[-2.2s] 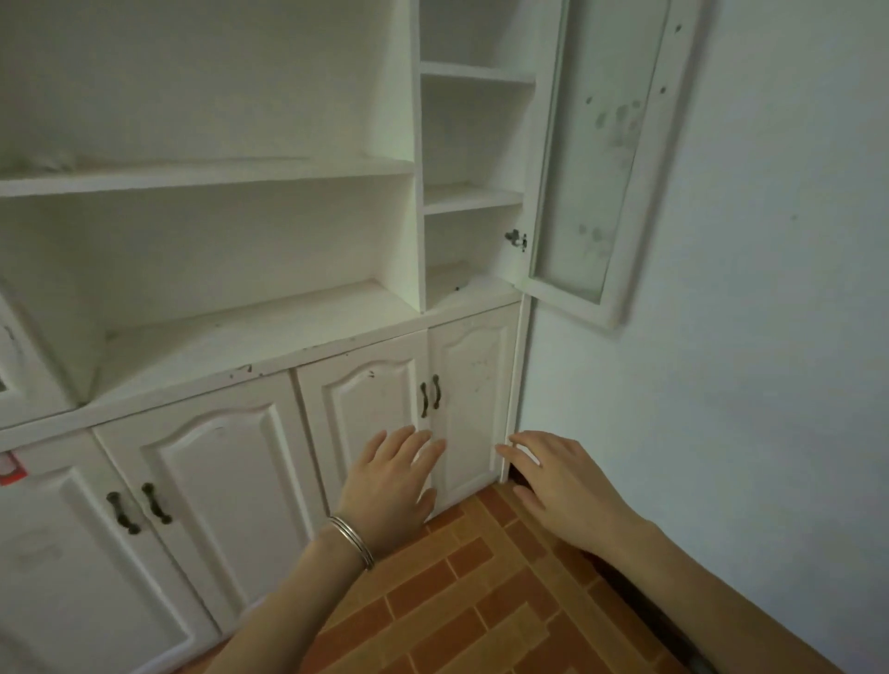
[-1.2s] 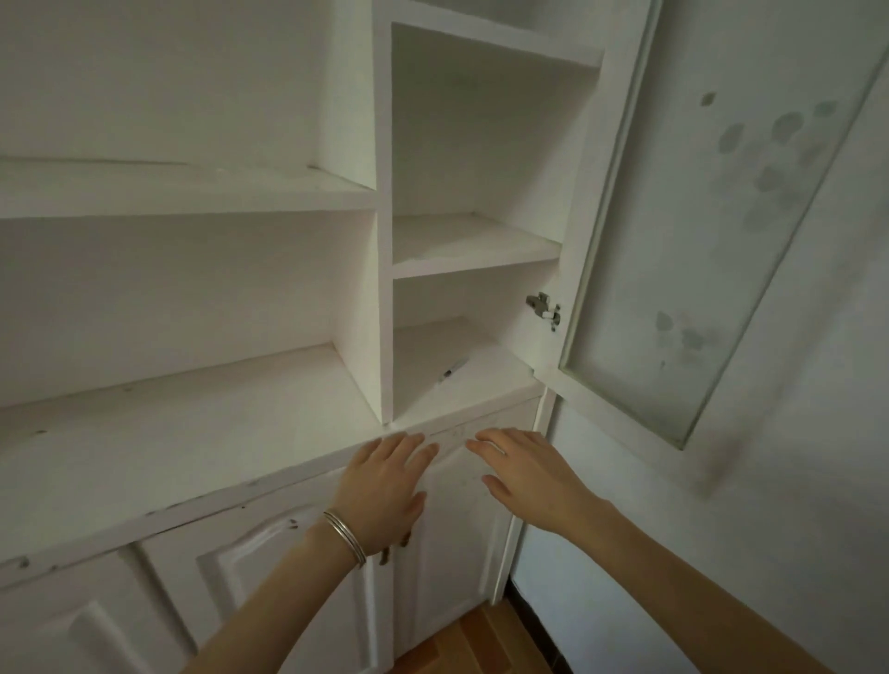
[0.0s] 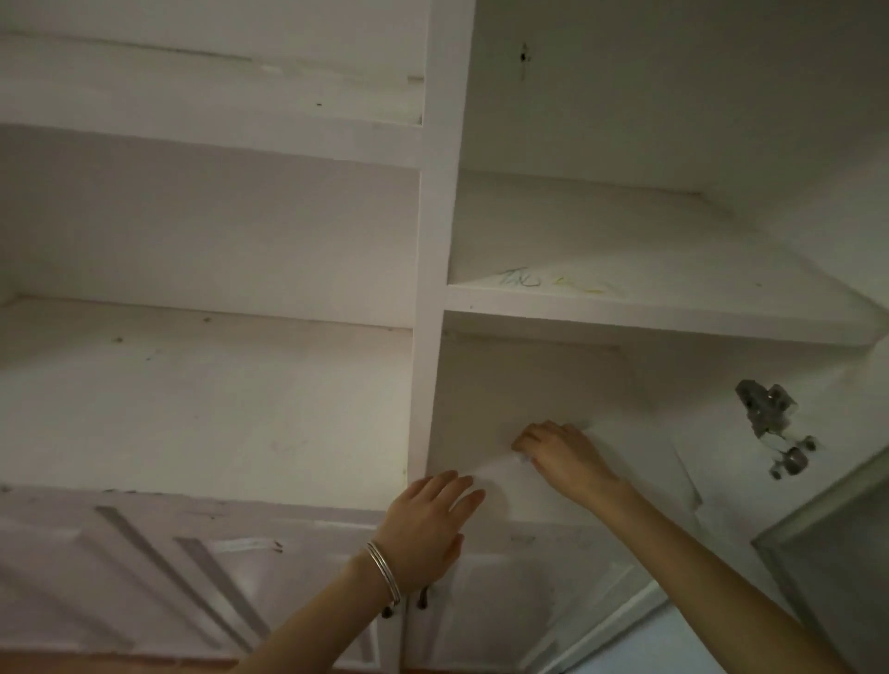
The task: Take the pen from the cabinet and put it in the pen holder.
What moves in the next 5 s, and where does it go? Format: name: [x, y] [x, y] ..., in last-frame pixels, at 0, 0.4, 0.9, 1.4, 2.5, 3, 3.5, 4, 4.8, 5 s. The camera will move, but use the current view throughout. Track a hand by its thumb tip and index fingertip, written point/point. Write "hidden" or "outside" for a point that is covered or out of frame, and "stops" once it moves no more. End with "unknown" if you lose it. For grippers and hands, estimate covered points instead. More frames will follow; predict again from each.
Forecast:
white pen: [518, 449] [494, 452] outside hidden hidden hidden hidden hidden hidden hidden
left hand: [457, 562]/[481, 501] [431, 549]/[445, 501] outside unknown
right hand: [536, 453]/[515, 444] [497, 457]/[488, 449] outside unknown

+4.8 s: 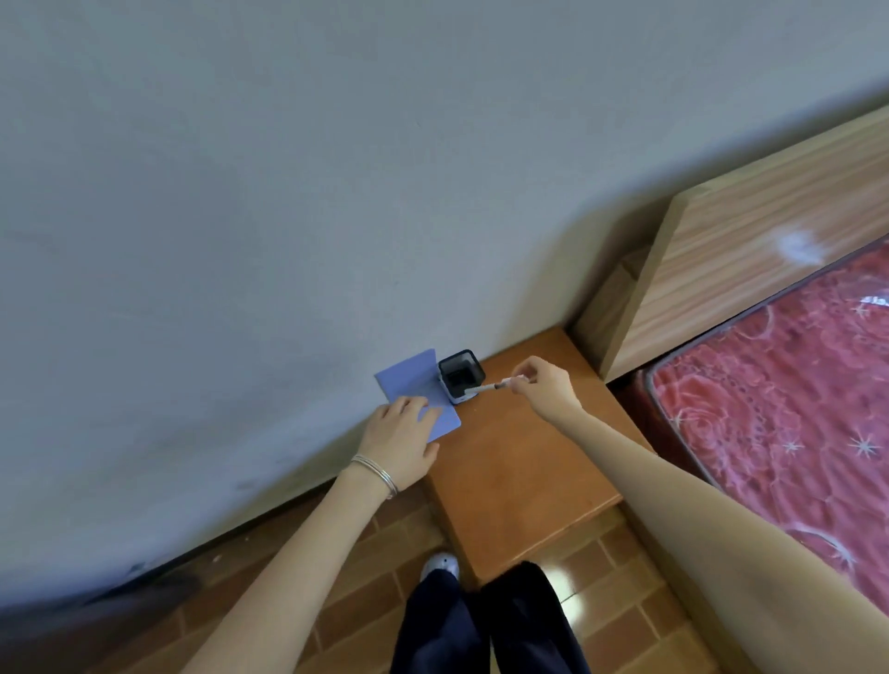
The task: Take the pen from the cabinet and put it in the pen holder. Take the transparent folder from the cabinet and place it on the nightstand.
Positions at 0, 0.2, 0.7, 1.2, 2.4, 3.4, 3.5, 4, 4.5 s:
white pen: [496, 385] [487, 374] [471, 364] [471, 364] hidden hidden hidden hidden hidden
left hand: [431, 444]/[434, 411] [447, 441]/[444, 410] [449, 450]/[442, 419] [508, 434]/[510, 399] unknown
right hand: [513, 378]/[514, 379] [498, 372]/[501, 374] [487, 392]/[494, 369] [575, 438]/[573, 386] unknown

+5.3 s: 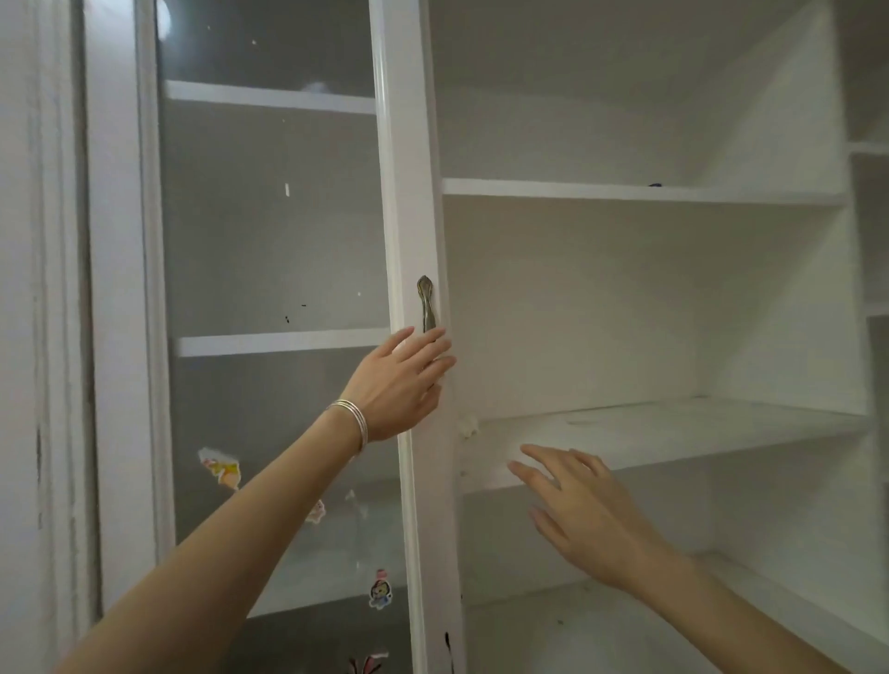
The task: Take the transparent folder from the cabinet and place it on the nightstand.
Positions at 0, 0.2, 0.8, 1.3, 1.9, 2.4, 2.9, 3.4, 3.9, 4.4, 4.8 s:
white-framed glass cabinet door with stickers: [282, 306] [284, 306] [292, 306] [214, 265] outside outside outside stops
left hand: [435, 383]/[443, 362] [432, 374]/[423, 365] [433, 376]/[419, 366] [242, 410]/[273, 378] unknown
right hand: [533, 502]/[518, 470] [531, 485]/[518, 454] [511, 535]/[501, 505] outside/[360, 589] unknown

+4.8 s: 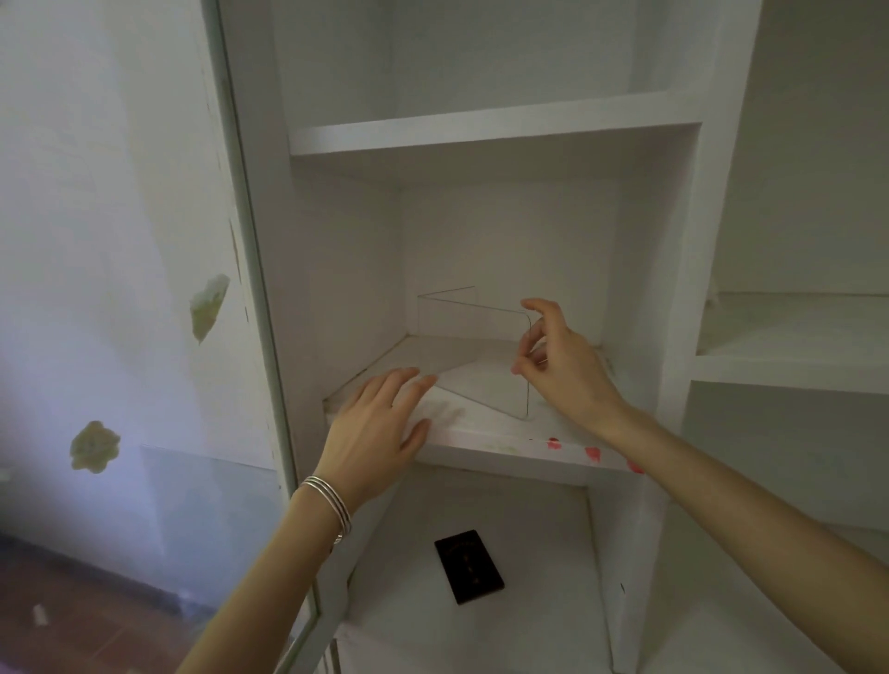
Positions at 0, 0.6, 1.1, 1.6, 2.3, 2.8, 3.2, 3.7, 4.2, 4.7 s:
transparent L-shaped folder: [474, 353] [488, 440] outside hidden hidden hidden hidden hidden hidden hidden
left hand: [424, 419]/[427, 382] [419, 497]/[404, 404] outside unknown
right hand: [519, 357]/[518, 305] [584, 402]/[577, 386] outside unknown

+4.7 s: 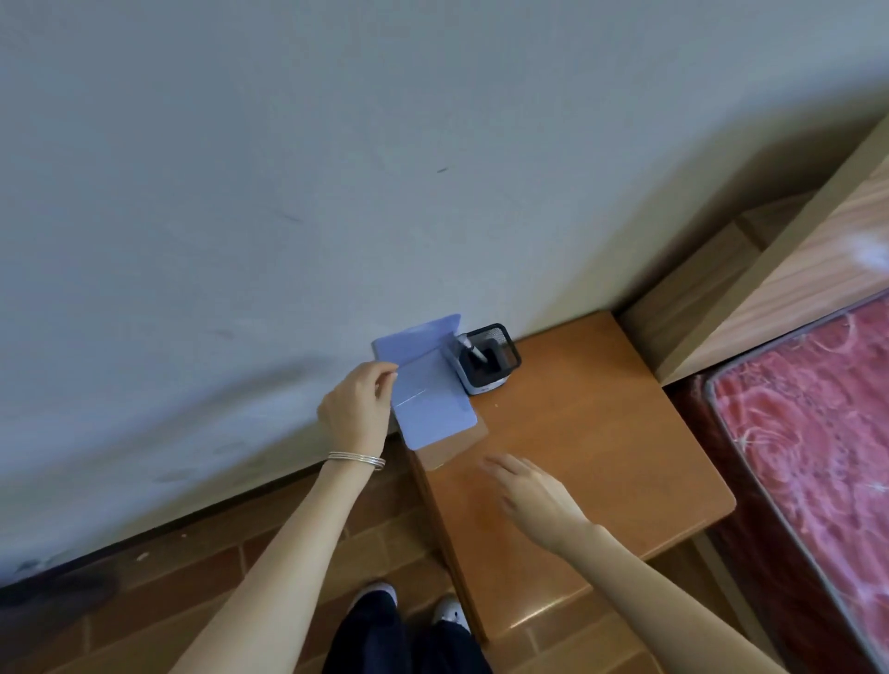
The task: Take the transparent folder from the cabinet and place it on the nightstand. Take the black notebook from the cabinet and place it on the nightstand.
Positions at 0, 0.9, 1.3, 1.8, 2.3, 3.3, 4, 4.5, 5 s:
transparent L-shaped folder: [436, 403] [427, 373] [425, 374] [425, 374] [435, 367] hidden hidden hidden hidden
left hand: [390, 378]/[391, 372] [404, 484]/[422, 445] [409, 472]/[420, 437] [416, 461]/[420, 428] [441, 437]/[446, 404] unknown
right hand: [500, 485]/[477, 450] [482, 447]/[469, 422] [479, 451]/[466, 427] [485, 451]/[464, 423] [537, 461]/[527, 410] unknown

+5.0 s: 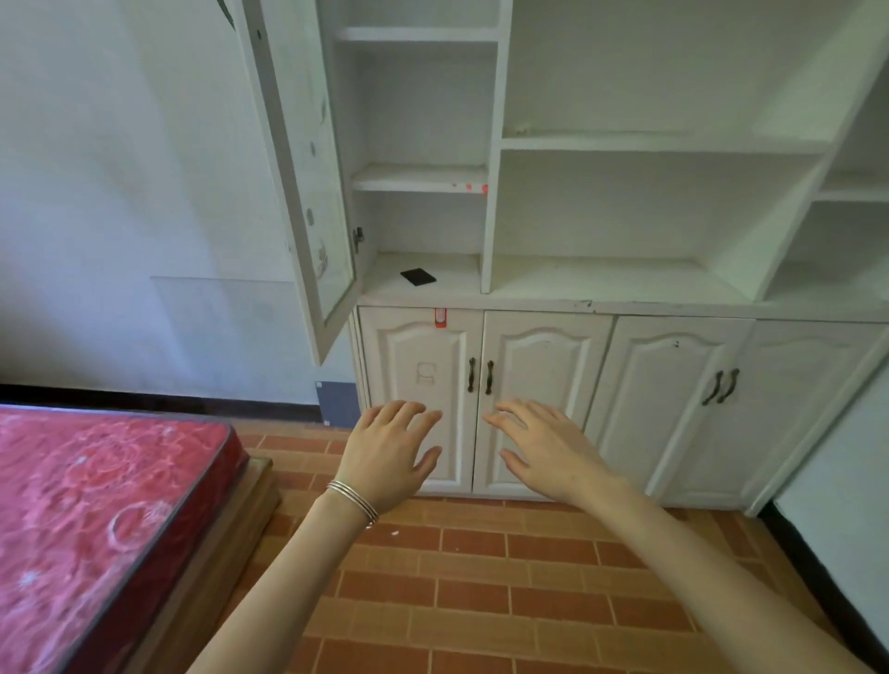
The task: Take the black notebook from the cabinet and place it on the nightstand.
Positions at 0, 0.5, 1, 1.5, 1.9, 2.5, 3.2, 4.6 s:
small black notebook: [418, 277] [418, 277] [418, 277] [418, 277] [420, 275] [420, 294] [416, 300] [373, 603]
left hand: [436, 452]/[435, 416] [448, 348]/[443, 328] [440, 312]/[432, 295] [426, 286]/[421, 272] [429, 288]/[421, 283] [414, 312]/[418, 293] [411, 296]/[414, 288] outside
right hand: [499, 445]/[484, 407] [497, 347]/[481, 326] [481, 315]/[468, 300] [464, 288]/[454, 278] [456, 289]/[446, 280] [435, 281]/[426, 276] [419, 284]/[411, 284] [355, 597]/[353, 590]

